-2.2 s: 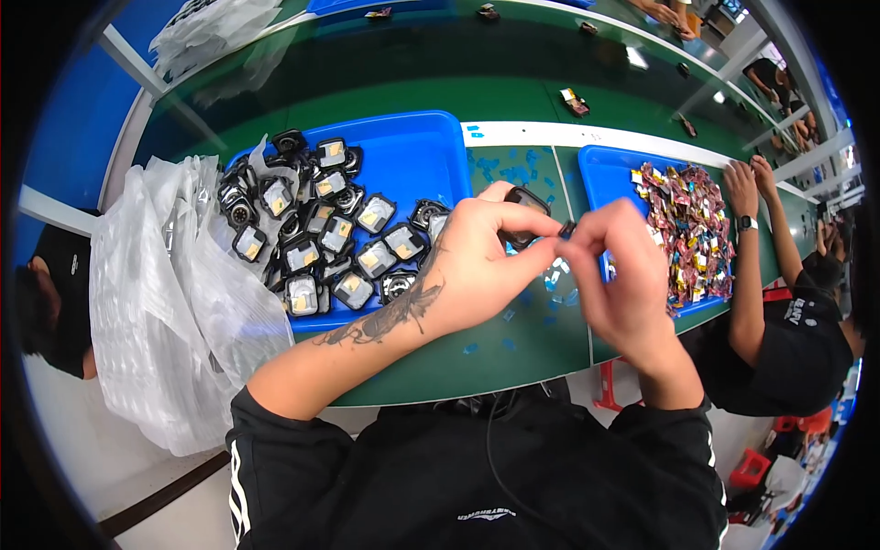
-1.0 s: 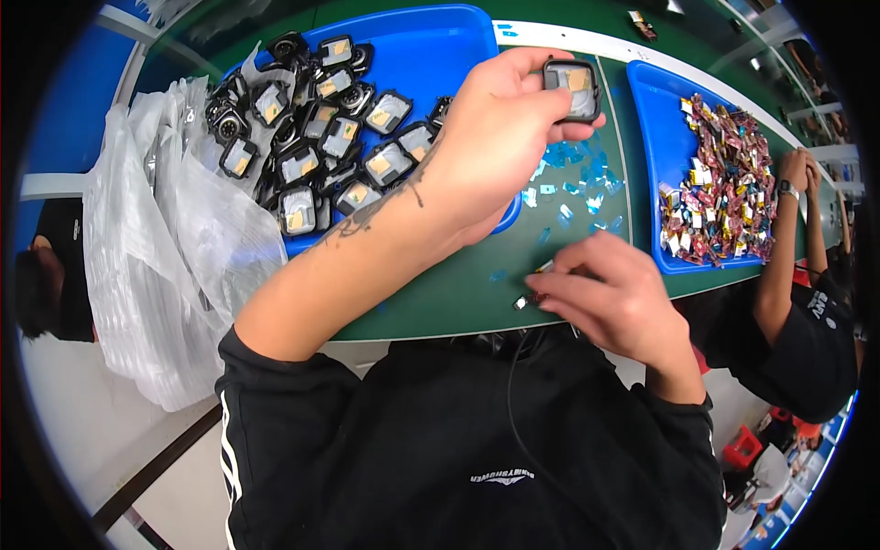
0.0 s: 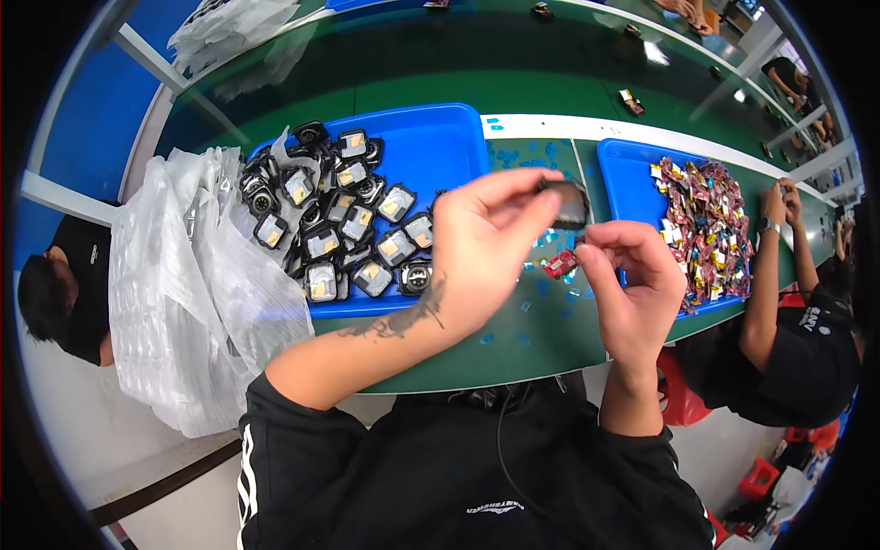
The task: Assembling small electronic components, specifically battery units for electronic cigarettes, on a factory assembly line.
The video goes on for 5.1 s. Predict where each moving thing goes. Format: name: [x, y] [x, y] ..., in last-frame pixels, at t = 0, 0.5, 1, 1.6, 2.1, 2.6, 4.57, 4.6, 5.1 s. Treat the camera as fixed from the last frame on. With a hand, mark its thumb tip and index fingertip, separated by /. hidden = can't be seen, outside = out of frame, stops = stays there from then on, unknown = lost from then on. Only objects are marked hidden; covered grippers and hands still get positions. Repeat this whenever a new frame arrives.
black square plastic casing: [564, 205] [596, 215] [598, 223] [602, 233] [599, 236] [577, 206] [584, 242] [584, 242] [575, 236]
red circuit board with battery: [558, 264] [593, 274] [593, 276] [599, 300] [588, 287] [581, 256] [585, 261] [586, 261] [578, 248]
left hand: [549, 193]/[555, 173] [581, 242]/[594, 201] [582, 254]/[594, 209] [583, 271]/[598, 223] [576, 252]/[591, 220] [557, 227]/[575, 184] [571, 268]/[598, 224] [572, 269]/[598, 220] [569, 258]/[576, 211]
right hand: [583, 246]/[592, 232] [601, 239]/[607, 226] [603, 249]/[607, 238] [603, 262]/[614, 249] [599, 242]/[640, 224] [590, 267]/[598, 237] [590, 268]/[626, 210] [590, 266]/[626, 207] [576, 257]/[608, 204]

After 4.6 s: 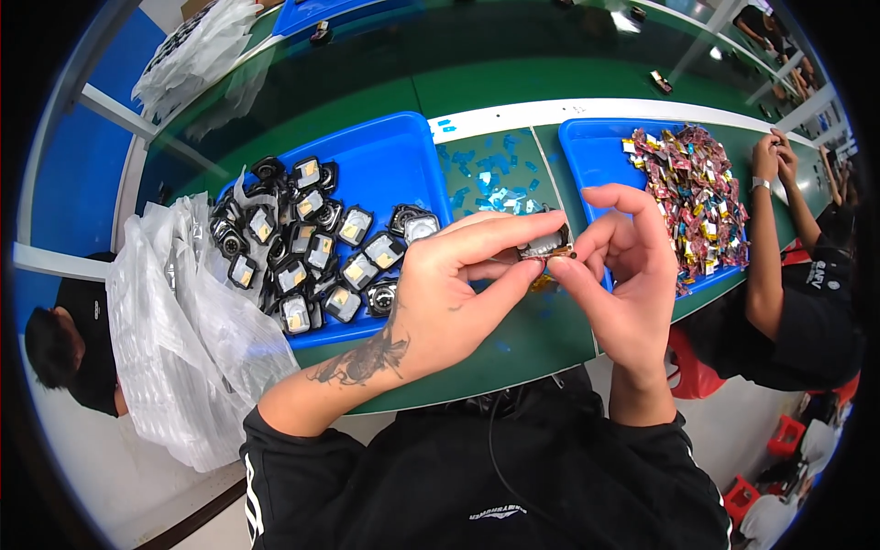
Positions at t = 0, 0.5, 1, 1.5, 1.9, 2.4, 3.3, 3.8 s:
black square plastic casing: [545, 242] [536, 236] [495, 70] [512, 81] stops
red circuit board with battery: [549, 263] [541, 248] [507, 87] [510, 79] stops
black square plastic casing: [422, 228] [422, 228] [422, 228] [452, 209] [476, 194] [482, 227] [491, 238] [493, 237]
left hand: [532, 275]/[553, 218] [530, 262]/[531, 210] [392, 198]/[380, 174] [420, 222]/[420, 200] [471, 191]/[470, 168] [500, 225]/[501, 220] [508, 238]/[515, 215] [509, 239]/[518, 217]
right hand: [555, 267]/[587, 197] [540, 258]/[567, 197] [500, 78]/[505, 60] [515, 65]/[530, 61] [490, 192]/[490, 178] [676, 231]/[680, 216] [685, 283]/[691, 277] [689, 297]/[687, 280]

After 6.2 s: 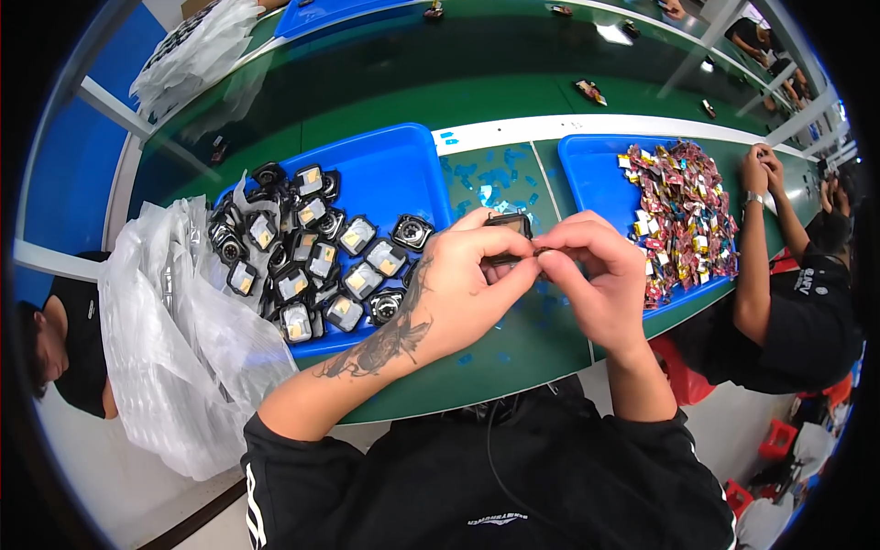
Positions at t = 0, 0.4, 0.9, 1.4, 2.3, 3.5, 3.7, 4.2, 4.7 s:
black square plastic casing: [507, 234] [522, 222] [534, 221] [537, 230] [553, 247] [531, 251] [515, 264] [540, 258] [540, 262]
red circuit board with battery: [538, 256] [539, 281] [536, 263] [536, 270] [547, 280] [556, 292] [545, 270] [555, 258] [544, 266]
left hand: [532, 265]/[532, 256] [521, 250]/[528, 186] [527, 259]/[535, 193] [526, 267]/[536, 208] [530, 281]/[551, 217] [526, 289]/[549, 265] [530, 298]/[535, 287] [538, 286]/[557, 227] [537, 285]/[541, 218]
right hand: [548, 255]/[546, 236] [544, 251]/[537, 228] [539, 246]/[546, 234] [540, 252]/[546, 241] [545, 257]/[583, 207] [572, 279]/[568, 268] [564, 287]/[566, 277] [556, 277]/[580, 242] [546, 274]/[573, 227]

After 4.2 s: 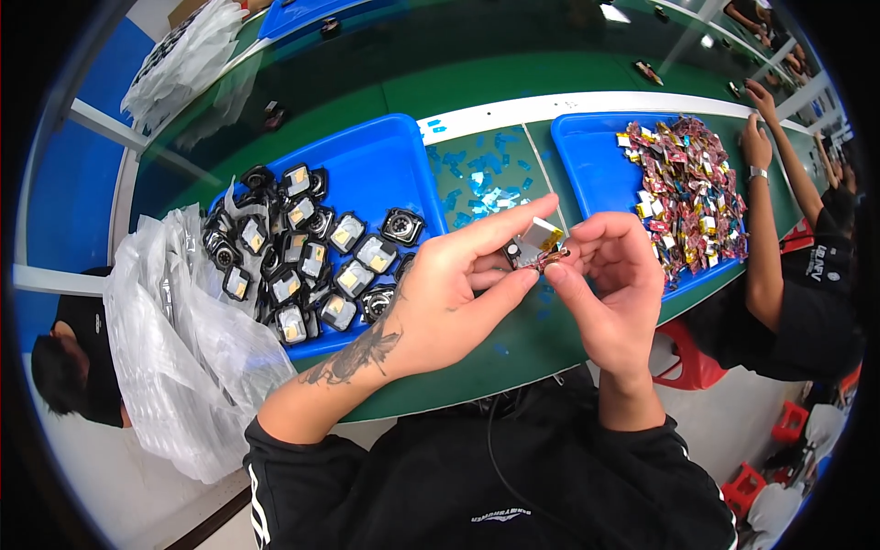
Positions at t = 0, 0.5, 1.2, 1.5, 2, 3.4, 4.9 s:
black square plastic casing: [529, 249] [529, 254] [460, 68] [495, 59] stops
red circuit board with battery: [546, 247] [533, 258] [450, 64] [490, 55] stops
black square plastic casing: [401, 225] [401, 225] [416, 230] [417, 227] [498, 222] [482, 204] [478, 206]
red circuit board with battery: hidden hidden hidden hidden hidden [568, 228] [526, 219]
left hand: [530, 278]/[548, 214] [530, 277]/[531, 204] [395, 244]/[417, 211] [390, 238]/[408, 203] [464, 236]/[480, 220] [530, 243]/[530, 206] [521, 239]/[516, 230]
right hand: [550, 267]/[574, 229] [540, 264]/[566, 212] [482, 90]/[501, 69] [532, 51]/[539, 50] [534, 245]/[512, 230] [608, 196]/[596, 197] [558, 225]/[565, 220]

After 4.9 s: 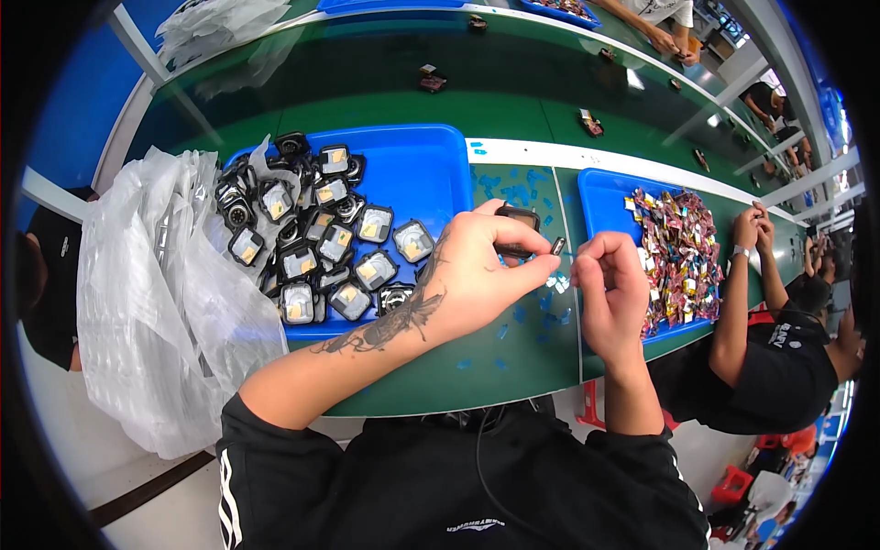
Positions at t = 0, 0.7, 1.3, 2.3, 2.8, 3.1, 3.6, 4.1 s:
black square plastic casing: [517, 228] [529, 241] [531, 240] [542, 264] [554, 235] [554, 230] [568, 239] [565, 238]
red circuit board with battery: [557, 249] [556, 265] [555, 264] [563, 298] [550, 280] [544, 296] [557, 285] [554, 283]
left hand: [550, 265]/[545, 257] [556, 278]/[556, 276] [553, 271]/[553, 266] [560, 299]/[565, 291] [538, 259]/[549, 191] [545, 252]/[551, 205] [553, 265]/[566, 219] [549, 266]/[562, 218]
right hand: [576, 260]/[583, 257] [587, 248]/[580, 245] [599, 255]/[583, 237] [575, 284]/[572, 268] [561, 264]/[571, 252] [564, 279]/[566, 260] [570, 258]/[572, 246] [566, 260]/[572, 249]

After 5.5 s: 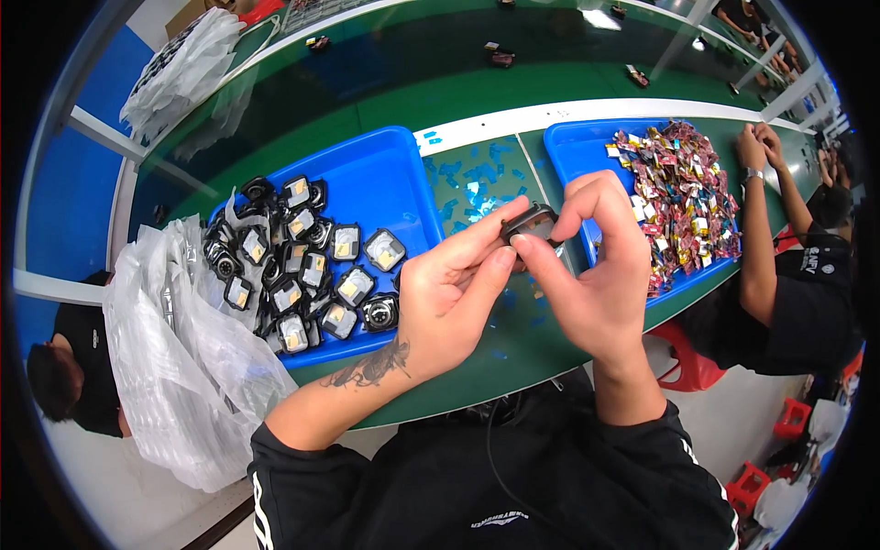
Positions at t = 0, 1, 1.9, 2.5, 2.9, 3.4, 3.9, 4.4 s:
black square plastic casing: [531, 227] [521, 241] [538, 243] [528, 248] [419, 233] [488, 75] [504, 71] [504, 71]
red circuit board with battery: [521, 265] [544, 277] [544, 276] [529, 274] [442, 241] [476, 77] [493, 72] [493, 72]
black square plastic casing: [384, 249] [384, 249] [384, 249] [384, 249] [384, 249] [409, 231] [446, 206] [476, 203]
left hand: [510, 254]/[515, 199] [519, 273]/[534, 249] [528, 289]/[546, 235] [529, 279]/[550, 238] [495, 226]/[490, 149] [387, 253]/[405, 235] [452, 196]/[458, 183] [472, 220]/[474, 164]
right hand: [530, 234]/[559, 224] [559, 253]/[562, 247] [558, 266]/[593, 237] [550, 261]/[586, 233] [534, 194]/[540, 141] [505, 79]/[523, 66] [631, 161]/[639, 155] [638, 144]/[643, 144]

